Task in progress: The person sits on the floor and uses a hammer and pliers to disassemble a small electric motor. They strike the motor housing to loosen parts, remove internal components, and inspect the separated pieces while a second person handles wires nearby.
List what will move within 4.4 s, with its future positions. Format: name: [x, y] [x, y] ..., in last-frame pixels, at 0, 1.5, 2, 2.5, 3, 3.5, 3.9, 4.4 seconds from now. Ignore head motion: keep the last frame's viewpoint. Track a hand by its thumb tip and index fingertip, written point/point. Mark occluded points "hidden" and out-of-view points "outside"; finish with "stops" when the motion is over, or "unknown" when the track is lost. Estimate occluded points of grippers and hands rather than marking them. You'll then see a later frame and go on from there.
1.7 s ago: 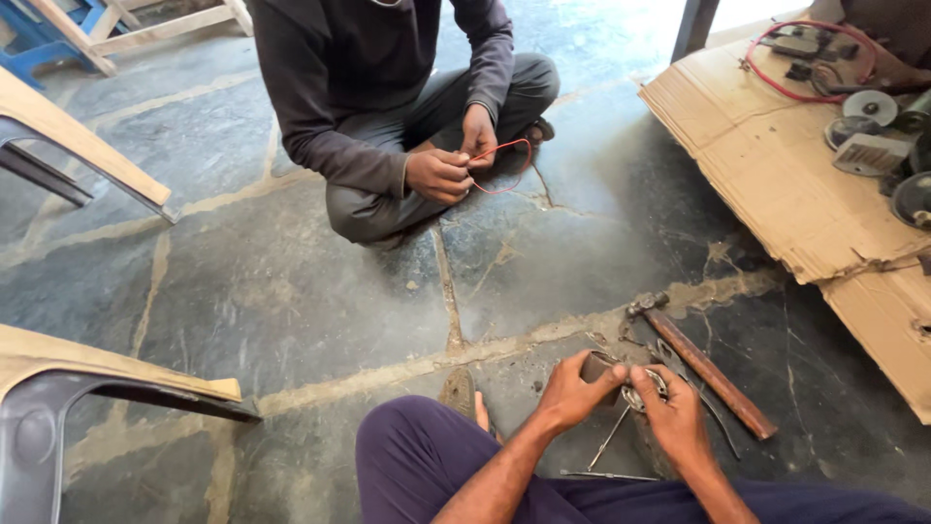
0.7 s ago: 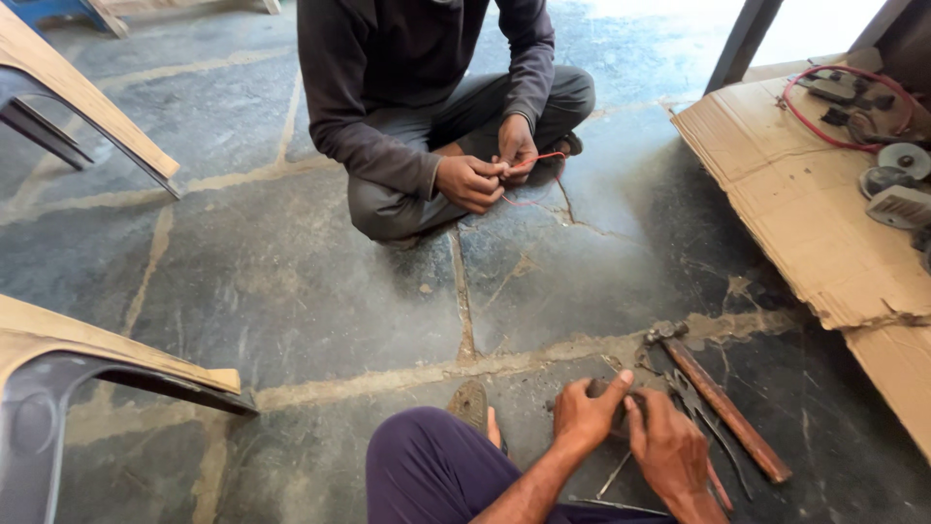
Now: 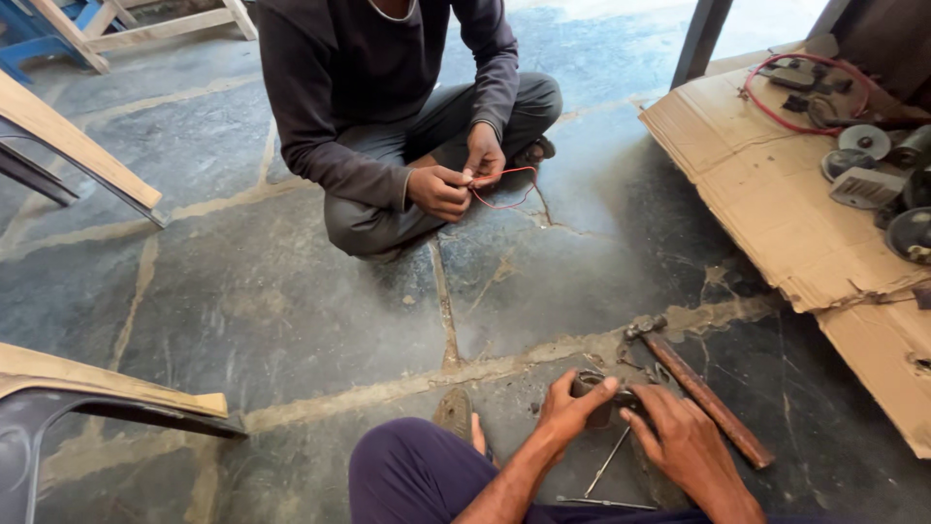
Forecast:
round metal end cap: [627, 399] [637, 407] [620, 403] [620, 399] [635, 410] [626, 408] [621, 394] [629, 420]
left hand: [610, 381]/[602, 390] [608, 390]/[605, 377] [602, 380]/[599, 368] [596, 381]/[597, 373] [614, 398]/[608, 379] [599, 386]/[602, 372] [594, 382]/[599, 372] [611, 392]/[609, 376]
right hand: [630, 419]/[636, 379] [619, 428]/[632, 379] [630, 392]/[614, 390] [614, 426]/[620, 369] [650, 393]/[618, 391] [625, 411]/[618, 421] [611, 423]/[647, 382] [641, 396]/[621, 435]

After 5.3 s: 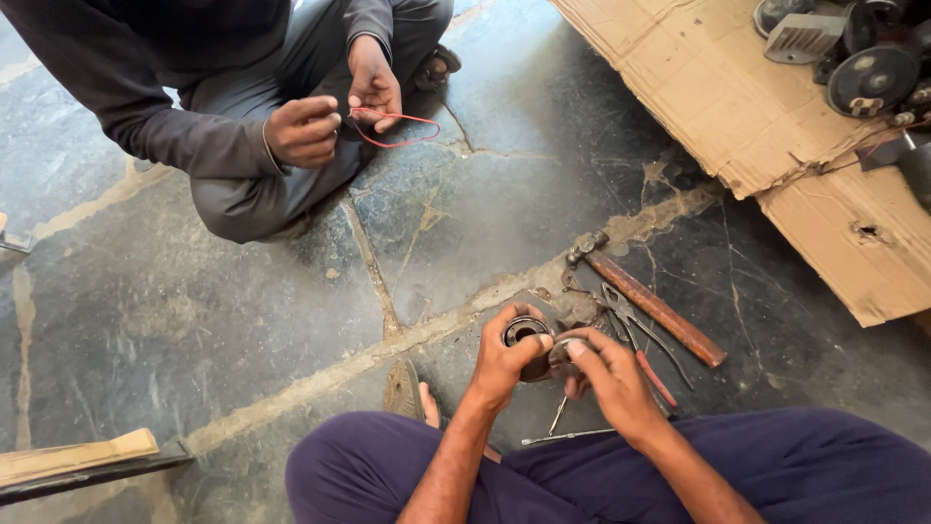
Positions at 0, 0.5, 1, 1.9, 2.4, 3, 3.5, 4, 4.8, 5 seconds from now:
right hand: [574, 346]/[558, 342] [540, 366]/[561, 320] [572, 339]/[560, 389] [568, 341]/[553, 344] [552, 360]/[555, 361] [539, 381]/[571, 312] [566, 344]/[556, 340] [538, 369]/[557, 332] [541, 382]/[552, 330] [556, 362]/[565, 340]

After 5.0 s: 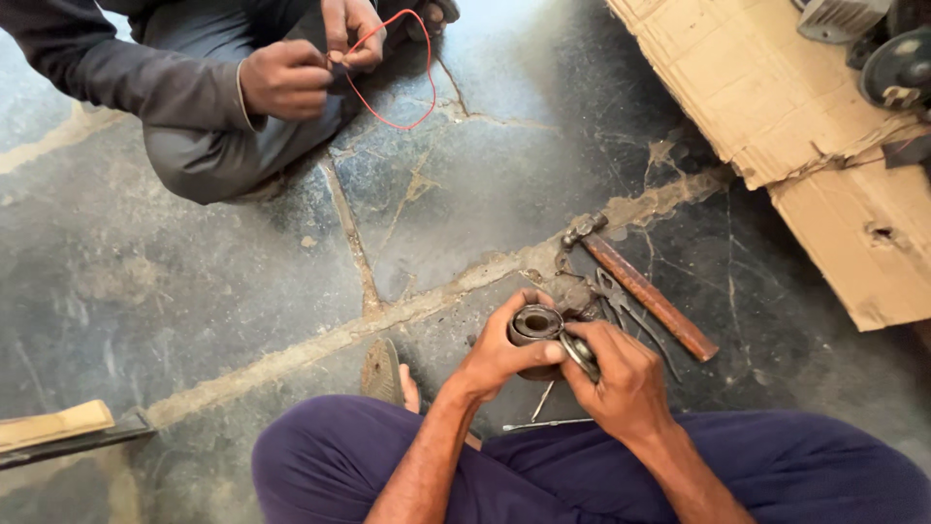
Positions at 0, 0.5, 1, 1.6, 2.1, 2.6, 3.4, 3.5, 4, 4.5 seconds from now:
cylindrical metal motor housing: [535, 338] [534, 328] [500, 311] [484, 310] [483, 330] [502, 333] [547, 354] [543, 357] [549, 348] [549, 348]
round metal end cap: [579, 352] [577, 336] hidden hidden hidden [495, 302] stops
long thin metal bolt: [548, 424] [548, 424] [548, 424] [548, 424] [548, 424] [548, 424] [548, 424] [548, 424] [557, 409] [573, 392]
left hand: [552, 341]/[551, 310] [555, 317]/[548, 311] [482, 270]/[512, 289] [448, 276]/[492, 286] [449, 302]/[498, 312] [473, 303]/[505, 314] [528, 391]/[520, 308] [533, 389]/[527, 313] [525, 376]/[516, 319] [534, 359]/[530, 324]
right hand: [559, 349]/[570, 327] [564, 333]/[576, 341] [544, 357]/[567, 352] [642, 346]/[666, 318] [623, 335]/[644, 312] [565, 429]/[577, 401] [540, 384]/[550, 310] [543, 386]/[551, 318] [599, 411]/[587, 393] [606, 396]/[610, 387]

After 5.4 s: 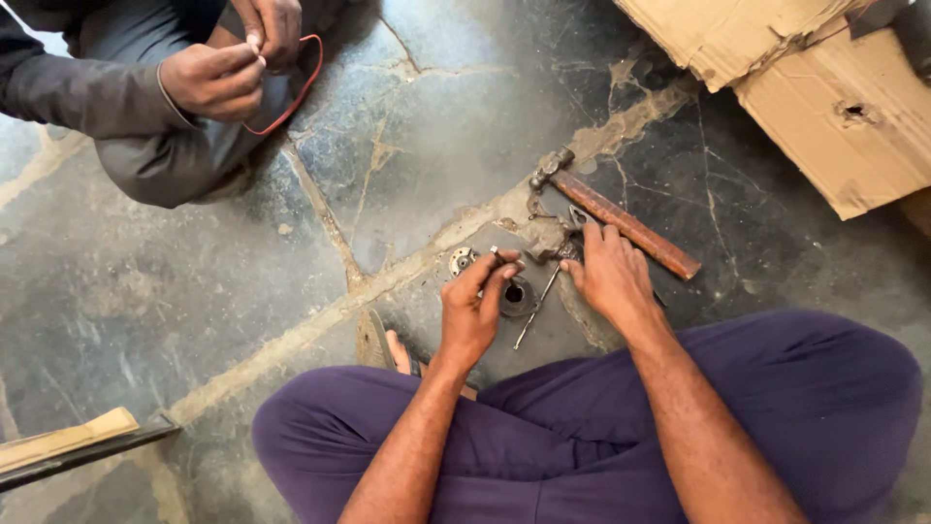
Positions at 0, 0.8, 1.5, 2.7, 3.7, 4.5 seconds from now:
cylindrical metal motor housing: [515, 295] [515, 295] [515, 295] [515, 295] [523, 281] [465, 259]
wooden-handled ball-peen hammer: [614, 215] [614, 215] [645, 276] [628, 310] [611, 218] [611, 218]
long thin metal bolt: [498, 261] [517, 269] [539, 271] [536, 284] [537, 311] [595, 236]
left hand: [506, 269]/[511, 256] [520, 278]/[524, 265] [526, 287]/[534, 268] [528, 292]/[533, 277] [535, 321]/[512, 247] [487, 251]/[460, 246]
right hand: [563, 266]/[587, 235] [571, 253]/[600, 229] [643, 331]/[670, 267] [635, 380]/[660, 303] [538, 277]/[547, 227] [621, 257]/[620, 251]

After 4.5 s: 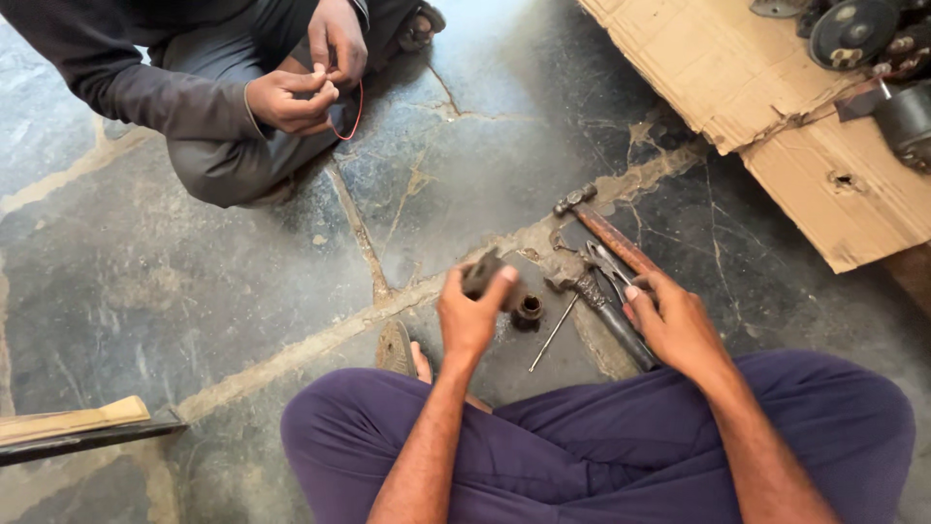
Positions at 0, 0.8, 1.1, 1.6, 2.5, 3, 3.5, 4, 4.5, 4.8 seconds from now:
cylindrical metal motor housing: [486, 279] [452, 311] [441, 321] stops
dark hollow inner coil core: [527, 311] [527, 311] [526, 310] [525, 304] [512, 288] [510, 286] [517, 292] [530, 294] [534, 290] [523, 287]
long thin metal bolt: [608, 268] [576, 316] [574, 306] [567, 324] [557, 270] [547, 295] [559, 295] [551, 294] [564, 291] [564, 302]
left hand: [508, 273]/[481, 268] [532, 344]/[505, 279] [538, 331]/[524, 290] [549, 312]/[516, 281] [524, 303]/[500, 271] [517, 305]/[497, 268] [524, 308]/[511, 271] [539, 313]/[518, 270] [555, 310]/[532, 274] [536, 293]/[527, 274]
right hand: [630, 289]/[629, 284] [600, 326]/[596, 314] [600, 320]/[598, 308] [577, 338]/[579, 323] [576, 285]/[580, 278] [567, 309]/[577, 302] [576, 312]/[586, 301] [565, 301]/[578, 312] [563, 291]/[561, 322] [555, 305]/[577, 326]

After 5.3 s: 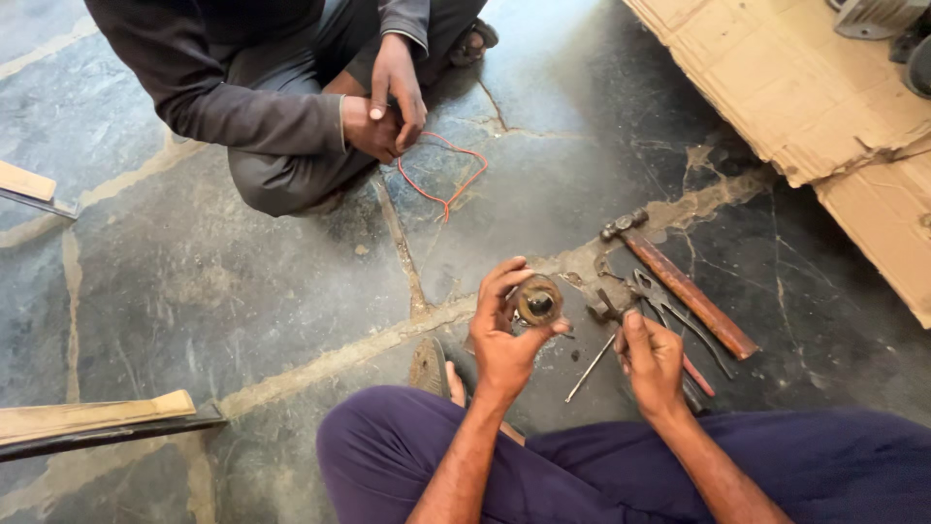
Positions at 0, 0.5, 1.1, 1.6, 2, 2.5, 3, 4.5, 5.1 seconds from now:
dark hollow inner coil core: [537, 301] [548, 295] [557, 300] [555, 301] [551, 319] [557, 320] [555, 319] [561, 327] [562, 328]
long thin metal bolt: [608, 304] [616, 295] [594, 302] [609, 308] [617, 311] [605, 315] [633, 323] [579, 328] [581, 321]
left hand: [567, 323]/[529, 275] [572, 317]/[539, 274] [576, 321]/[550, 277] [581, 320]/[543, 278] [576, 332]/[540, 308] [561, 349]/[531, 311] [560, 346]/[531, 316] [569, 341]/[539, 310] [570, 340]/[538, 309]
right hand: [636, 316]/[619, 351] [631, 314]/[630, 288] [635, 326]/[621, 298] [639, 333]/[630, 302] [627, 329]/[628, 315] [617, 327]/[615, 304] [604, 334]/[600, 325] [594, 350]/[600, 351] [595, 347]/[601, 347]

